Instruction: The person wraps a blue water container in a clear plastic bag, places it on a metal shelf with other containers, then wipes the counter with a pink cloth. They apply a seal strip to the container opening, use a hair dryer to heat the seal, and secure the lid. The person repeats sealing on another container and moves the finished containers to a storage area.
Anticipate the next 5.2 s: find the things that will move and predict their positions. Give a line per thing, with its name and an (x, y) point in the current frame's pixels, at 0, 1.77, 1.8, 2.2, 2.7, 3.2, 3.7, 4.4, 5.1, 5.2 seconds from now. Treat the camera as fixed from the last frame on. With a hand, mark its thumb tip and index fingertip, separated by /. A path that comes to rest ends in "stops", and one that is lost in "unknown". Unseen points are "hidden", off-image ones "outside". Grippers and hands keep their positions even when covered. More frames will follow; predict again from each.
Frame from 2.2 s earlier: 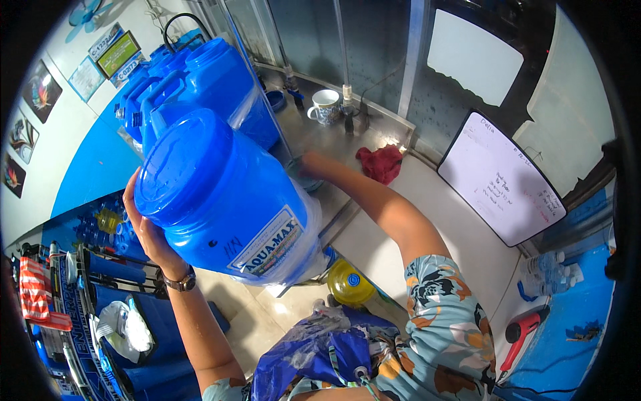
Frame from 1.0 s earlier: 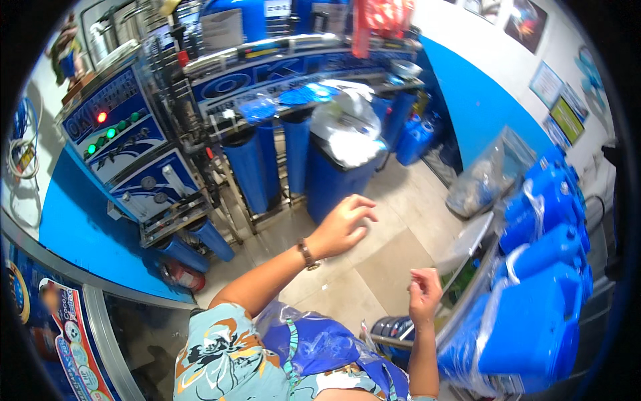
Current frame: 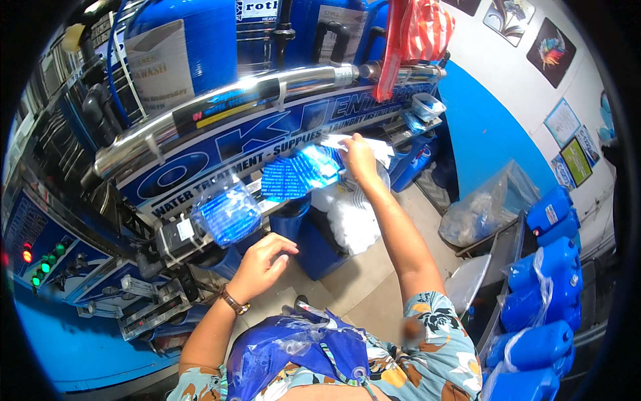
printed plastic seal band: hidden (332, 261) (324, 259) (105, 311) (78, 280) (290, 359) outside hidden hidden hidden
printed plastic seal band: hidden (377, 177) (376, 176) (373, 214) (224, 329) outside outside outside stops
left hand: (284, 260)/(293, 253) (312, 249)/(320, 243) (302, 250)/(310, 242) (84, 302)/(82, 295) (71, 278)/(69, 271) (275, 366)/(286, 355) outside unknown
right hand: (338, 152)/(342, 146) (361, 202)/(366, 201) (368, 198)/(371, 199) (382, 209)/(381, 208) (248, 352)/(254, 351) outside outside unknown

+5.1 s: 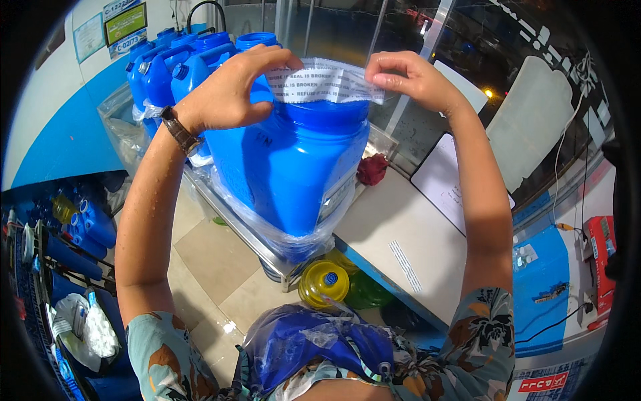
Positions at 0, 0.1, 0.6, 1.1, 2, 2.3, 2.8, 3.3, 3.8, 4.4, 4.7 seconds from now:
printed plastic seal band: (324, 82) (328, 84) (324, 96) (322, 99) (322, 106) (322, 106) (322, 106) (322, 106) (322, 106) (316, 103) (316, 103)
red and black heat gun: (491, 306) (491, 306) (491, 306) (491, 306) (491, 306) (491, 306) (491, 306) (488, 303) (528, 292) (554, 115) (544, 103)
left hand: (265, 103)/(293, 67) (268, 103)/(295, 72) (297, 97)/(273, 64) (294, 103)/(282, 79) (268, 108)/(252, 77) (277, 126)/(258, 80) (153, 149)/(151, 137) (240, 171)/(245, 149) (331, 44)/outside (335, 117)/(344, 63) (334, 116)/(344, 63)
right hand: (372, 80)/(370, 85) (376, 85)/(373, 88) (365, 102)/(358, 51) (358, 103)/(350, 76) (389, 173)/(393, 146) (399, 268)/(405, 258) (468, 296)/(483, 290) (478, 314)/(490, 309) (512, 307)/(515, 297) (581, 131)/(540, 116) (571, 119)/(530, 108)

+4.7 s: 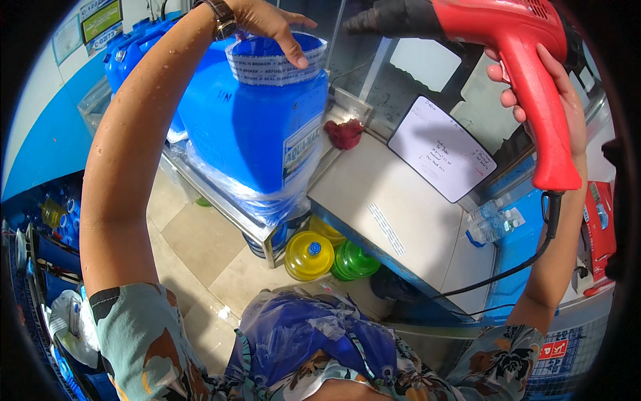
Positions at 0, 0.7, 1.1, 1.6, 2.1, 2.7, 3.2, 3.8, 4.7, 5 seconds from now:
round blue container lid: (275, 52) (275, 52) (275, 52) (275, 52) (275, 52) (275, 52) (285, 49) (431, 288) stops
printed plastic seal band: (275, 62) (279, 59) (282, 57) (284, 58) (285, 58) (285, 58) (288, 58) (431, 288) stops
red and black heat gun: (506, 40) (501, 17) outside hidden (502, 5) (509, 25) (516, 32) (526, 41) (517, 34) (551, 167)
left hand: (293, 72)/(306, 27) (267, 39)/outside (269, 78)/(217, 46) (272, 74)/(218, 38) (286, 33)/(297, 9) (305, 31)/(314, 25) (285, 32)/(293, 30) (257, 28)/(253, 26) (270, 40)/(273, 21) (204, 195)/(208, 184)
right hand: (536, 52)/(492, 48) (536, 26)/(497, 29) unknown

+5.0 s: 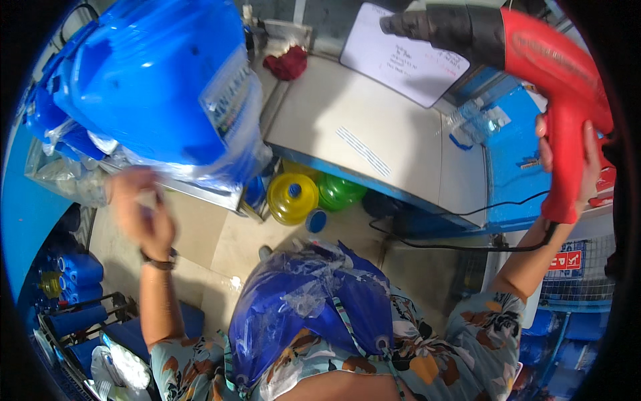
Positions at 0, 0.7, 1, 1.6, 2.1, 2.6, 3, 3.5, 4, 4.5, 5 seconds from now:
round blue container lid: (317, 222) (317, 222) (317, 222) (366, 226) (342, 227) (310, 189) (285, 109) (249, 107) (225, 101) (221, 97) (233, 99)
printed plastic seal band: (317, 222) (317, 222) (317, 222) (366, 226) (341, 227) (314, 189) (288, 114) (251, 109) (225, 101) (222, 97) (233, 99)
red and black heat gun: (546, 68) (461, 174) (465, 174) (465, 174) (465, 174) (465, 174) (465, 174) (465, 174) hidden hidden hidden
round green lid: hidden (231, 85) (231, 85) (231, 85) (231, 85) (231, 85) (231, 85) (219, 91) (221, 52) (209, 46) (215, 57)
left hand: (146, 200)/(144, 187) (304, 266)/(303, 254) (306, 270)/(307, 261) (321, 279)/(324, 275) (317, 270)/(322, 263) (315, 223)/(315, 213) (291, 158)/(294, 136) (280, 135)/(274, 120) (247, 106)/(244, 104) (234, 100)/(230, 100) (234, 103)/(233, 104)
right hand: (578, 119)/(548, 102) (460, 188)/(474, 174) (416, 236)/(415, 229) (348, 245)/(358, 231) (333, 232)/(341, 224) (334, 199)/(324, 163) (295, 132)/(297, 117) (226, 88)/(232, 82) (230, 55)/(226, 46) (218, 58)/(222, 56) (218, 80)/(220, 74)

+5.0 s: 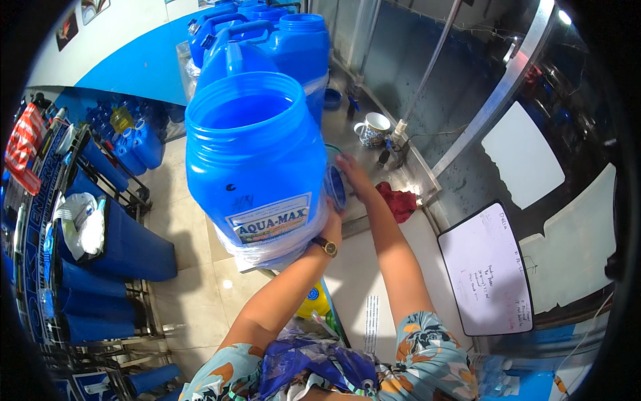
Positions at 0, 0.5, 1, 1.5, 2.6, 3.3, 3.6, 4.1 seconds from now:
round blue container lid: (337, 187) (354, 195) (372, 204) (392, 213) (336, 203) (315, 180) (316, 177) (345, 135)
printed plastic seal band: (337, 187) hidden hidden hidden (336, 203) (315, 180) (316, 177) (343, 135)
left hand: (326, 197)/(326, 196) (354, 264)/(364, 255) (82, 357)/(83, 359) unknown
right hand: (335, 164)/(345, 158) (345, 217)/(348, 178) (327, 190)/(336, 177) (398, 186)/(391, 178) (387, 140)/(388, 141) (379, 162)/(385, 143) (374, 171)/(381, 146) (331, 151)/(360, 125)

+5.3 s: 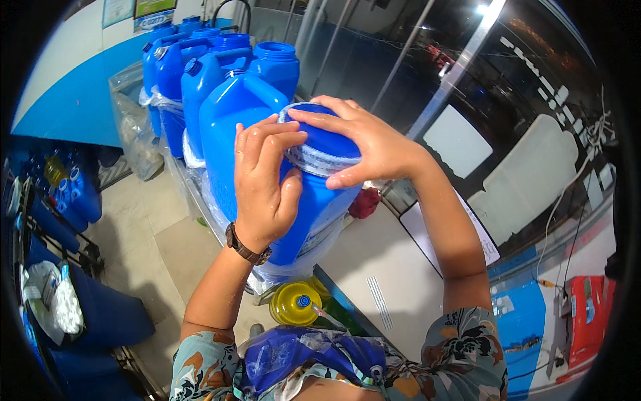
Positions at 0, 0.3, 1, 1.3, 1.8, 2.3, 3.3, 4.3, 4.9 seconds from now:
blue Aqua-Max water container: (275, 185) (281, 176) (288, 179) (284, 178) (270, 190) (272, 197) (435, 280) (475, 316) (475, 316)
round blue container lid: (320, 135) (315, 136) (325, 130) (325, 131) (317, 130) (400, 165) (517, 268) (521, 263) (527, 270)
printed plastic seal band: (320, 148) (309, 142) (318, 140) (319, 140) (313, 138) (395, 173) (513, 270) (519, 262) (524, 272)
left hand: (292, 175)/(300, 140) (275, 165)/(279, 114) (295, 163)/(284, 122) (295, 164)/(282, 122) (192, 130)/(204, 128) (183, 175)/(195, 167) (396, 301)/(385, 284) (452, 361)/(456, 316) (378, 301)/(382, 291)
right hand: (333, 189)/(298, 114) (318, 177)/(284, 109) (320, 171)/(291, 110) (343, 182)/(292, 118) (309, 181)/(289, 116) (379, 211)/(403, 153) (511, 290)/(518, 253) (515, 271)/(525, 252) (525, 265)/(529, 245)

